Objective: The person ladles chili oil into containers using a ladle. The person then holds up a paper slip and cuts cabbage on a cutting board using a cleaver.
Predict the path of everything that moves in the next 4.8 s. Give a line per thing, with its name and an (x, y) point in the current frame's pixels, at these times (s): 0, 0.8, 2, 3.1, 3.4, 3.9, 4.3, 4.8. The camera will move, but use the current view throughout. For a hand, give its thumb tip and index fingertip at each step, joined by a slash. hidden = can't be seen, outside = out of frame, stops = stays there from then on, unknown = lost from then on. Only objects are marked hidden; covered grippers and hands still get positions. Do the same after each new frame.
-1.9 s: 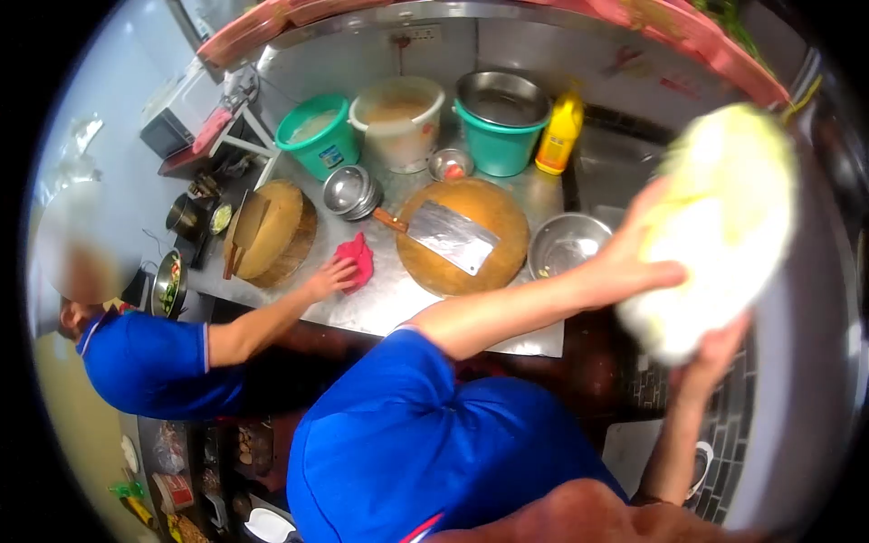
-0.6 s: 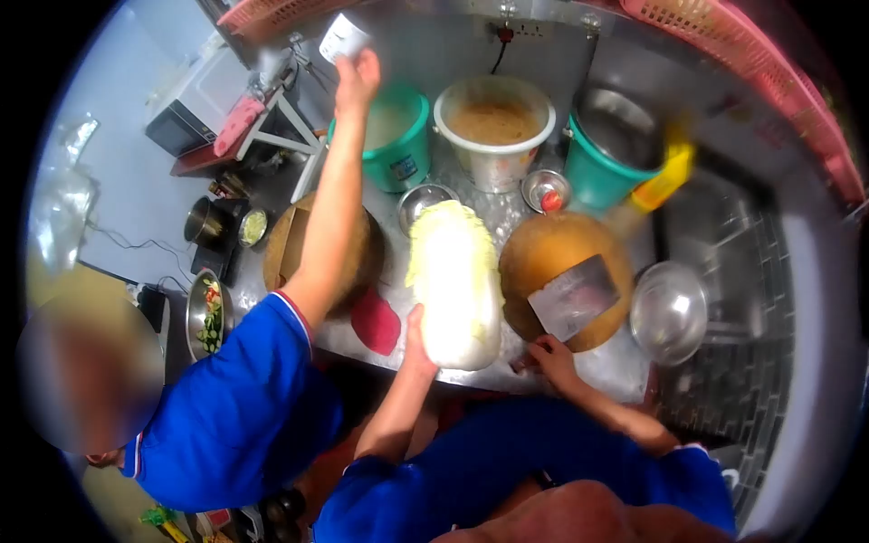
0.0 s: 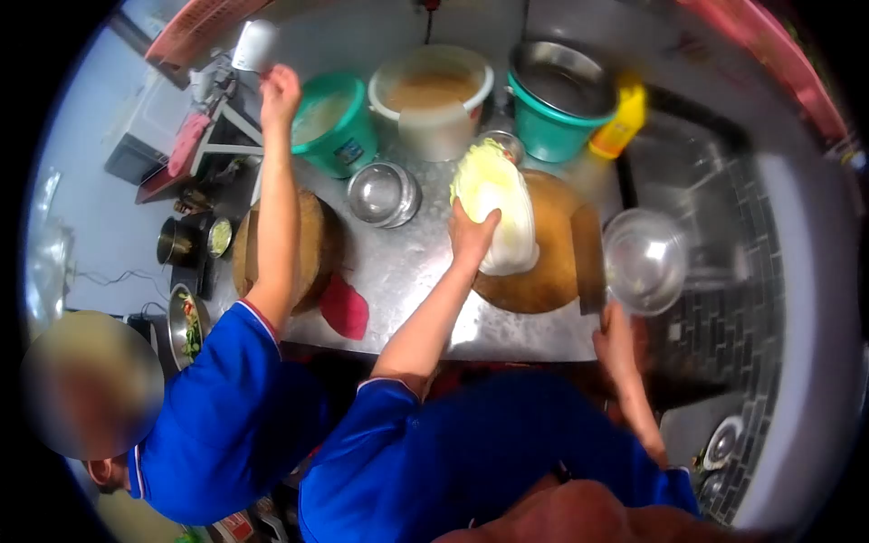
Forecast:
napa cabbage: (494, 208) (483, 209) (494, 211) (535, 207) stops
cleaver with wooden handle: (588, 265) (527, 225) (526, 263) (543, 275) (560, 299) (592, 332) (624, 301) (622, 294)
napa cabbage half: hidden hidden hidden (386, 287) (299, 127) hidden hidden hidden
loose cabbage leaf: hidden hidden hidden hidden hidden hidden (442, 81) (584, 198)
left hand: (496, 219)/(463, 198) (495, 223)/(452, 206) (478, 225)/(439, 205) (373, 310)/(393, 281) (271, 187)/(316, 102) unknown
right hand: (602, 327)/(608, 302) (559, 301)/(568, 287) (560, 329)/(567, 318) (582, 335)/(588, 327) (587, 345)/(592, 339) (598, 370)/(604, 362) (617, 364)/(623, 354) (612, 350)/(620, 343)

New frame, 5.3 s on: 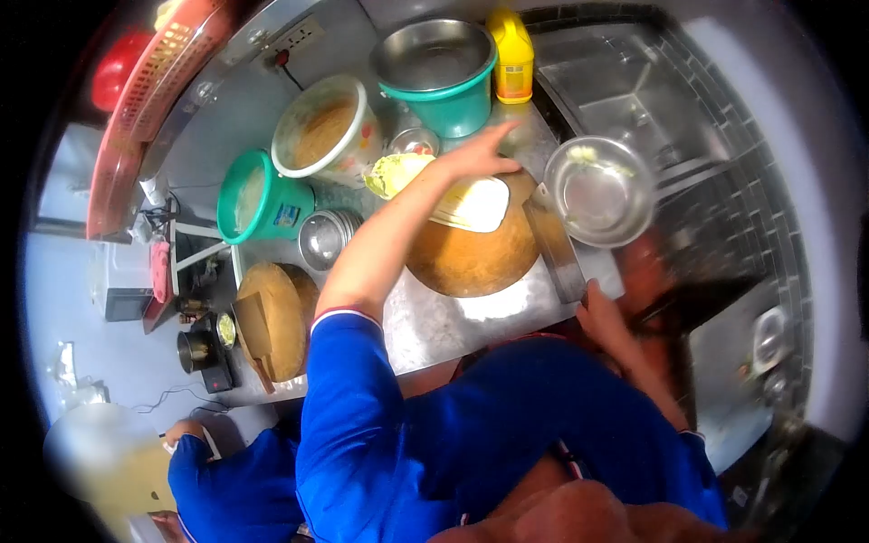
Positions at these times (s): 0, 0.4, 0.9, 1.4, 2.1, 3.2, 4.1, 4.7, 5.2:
napa cabbage: (448, 193) (448, 228) (443, 243) (430, 250) (429, 255) (434, 249) (434, 241) stops
cleaver with wooden handle: (555, 247) (556, 245) (540, 207) (515, 208) (532, 251) (533, 227) (516, 162) (458, 169) (458, 169)
left hand: (518, 160)/(517, 122) (455, 214)/(444, 202) (471, 251)/(440, 209) (437, 270)/(443, 217) (440, 269)/(440, 218) (431, 269)/(448, 220) (437, 258)/(446, 212) (457, 307)/(461, 284) (449, 286)/(450, 273)
right hand: (580, 306)/(590, 295) (591, 306)/(600, 299) (588, 265)/(590, 252) (562, 260)/(567, 250) (595, 295)/(597, 282) (602, 216)/(595, 205) (577, 189)/(573, 175) (520, 256)/(508, 227) (523, 262)/(519, 238)

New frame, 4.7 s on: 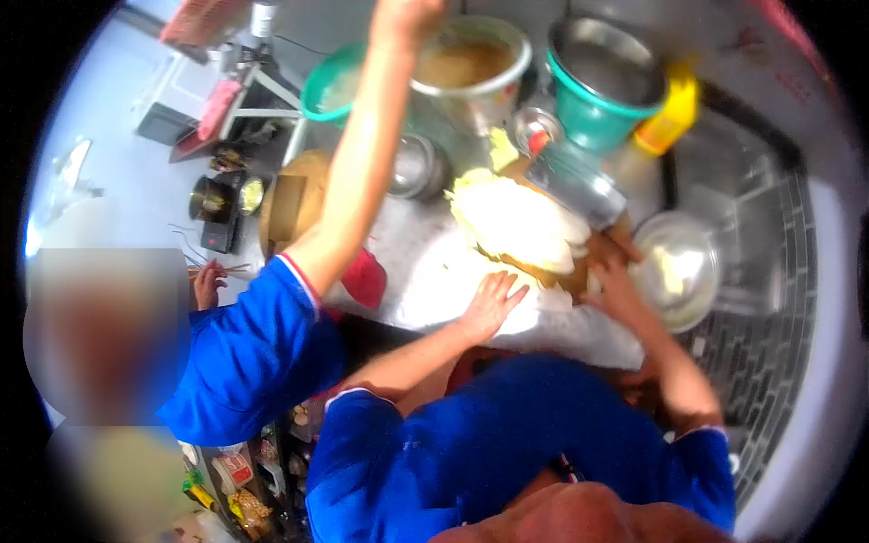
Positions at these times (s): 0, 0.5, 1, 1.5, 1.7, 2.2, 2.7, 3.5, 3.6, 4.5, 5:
small white cabbage stem piece: (602, 284) (603, 290) (524, 305) (425, 332) (412, 326) (411, 308) (418, 311) (417, 314) (416, 313) (414, 320) (416, 340)
left hand: (507, 303)/(524, 285) (513, 281)/(521, 269) (511, 326)/(505, 284) (434, 329)/(436, 322) (421, 321)/(422, 313) (421, 307)/(422, 300) (427, 307)/(428, 302) (424, 306)/(427, 303) (423, 306)/(426, 303) (416, 312)/(420, 311) (412, 330)/(421, 332)
right hand: (589, 291)/(594, 259) (591, 299)/(601, 276) (513, 316)/(525, 290) (421, 109)/(438, 76) outside outside outside outside outside outside (453, 29)/(458, 23)

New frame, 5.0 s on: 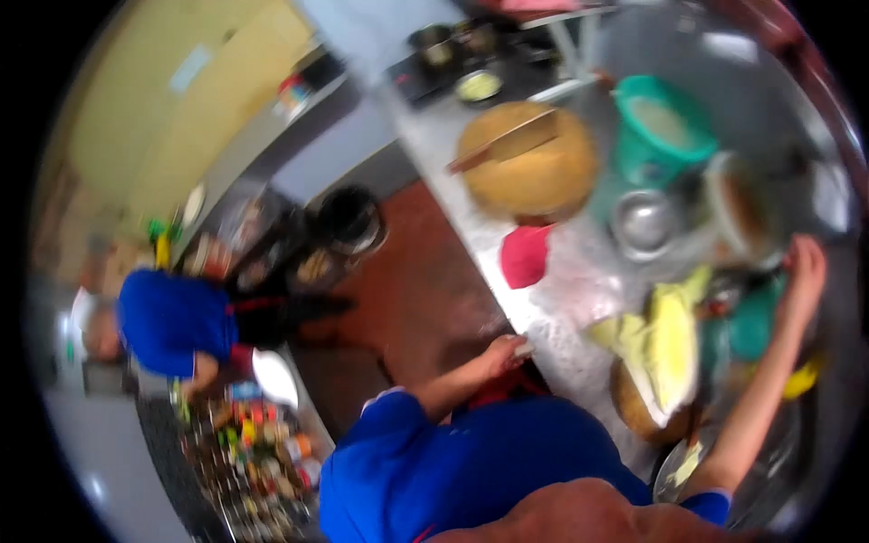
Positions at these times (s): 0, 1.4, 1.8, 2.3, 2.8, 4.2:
napa cabbage: (668, 350) (669, 352) (682, 353) (680, 353) (661, 341) (654, 362)
cleaver with wooden handle: hidden (710, 365) (724, 379) (693, 375) (696, 362) (695, 403)
left hand: (524, 338)/(527, 346) (667, 371)/(663, 347) (681, 365)/(680, 335) (676, 364)/(677, 337) (654, 351)/(655, 329) (635, 385)/(646, 377)
right hand: (800, 242)/(800, 236) (693, 421)/(702, 415) (699, 440)/(707, 436) (676, 435)/(682, 432) (689, 419)/(696, 416) (666, 463)/(672, 463)

